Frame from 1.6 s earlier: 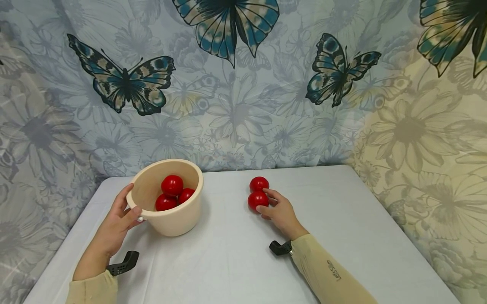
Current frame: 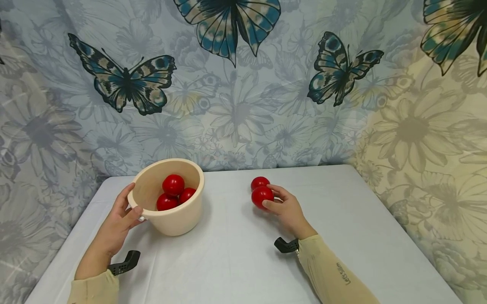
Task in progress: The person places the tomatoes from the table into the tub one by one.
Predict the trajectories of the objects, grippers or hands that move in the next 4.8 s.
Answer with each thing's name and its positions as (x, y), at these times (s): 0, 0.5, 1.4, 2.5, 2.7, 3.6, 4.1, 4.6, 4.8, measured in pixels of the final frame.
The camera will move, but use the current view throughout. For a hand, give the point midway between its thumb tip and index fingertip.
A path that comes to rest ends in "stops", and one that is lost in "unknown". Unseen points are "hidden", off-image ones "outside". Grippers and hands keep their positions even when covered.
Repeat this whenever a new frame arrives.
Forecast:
red tomato: (263, 197) (259, 195) (206, 179) (184, 195) (184, 195) hidden hidden hidden hidden
right hand: (271, 194) (268, 192) (214, 174) (195, 172) (196, 173) (227, 172) (252, 173) (274, 189) (277, 193)

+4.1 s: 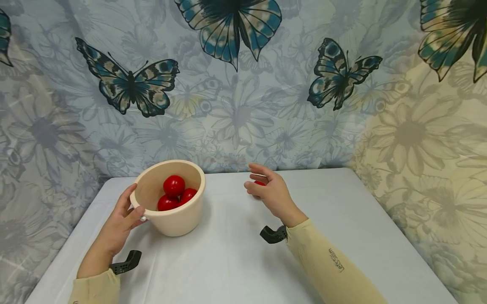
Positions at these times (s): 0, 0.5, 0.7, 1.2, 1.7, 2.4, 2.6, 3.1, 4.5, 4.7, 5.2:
red tomato: (260, 184) (260, 184) (260, 184) (260, 184) (260, 184) (261, 189) (261, 189) (262, 189) (218, 159) (206, 161) (192, 166)
right hand: (253, 175) (274, 191) (277, 195) (279, 194) (271, 186) (266, 186) (266, 186) (269, 186) (221, 156) (208, 157) (195, 163)

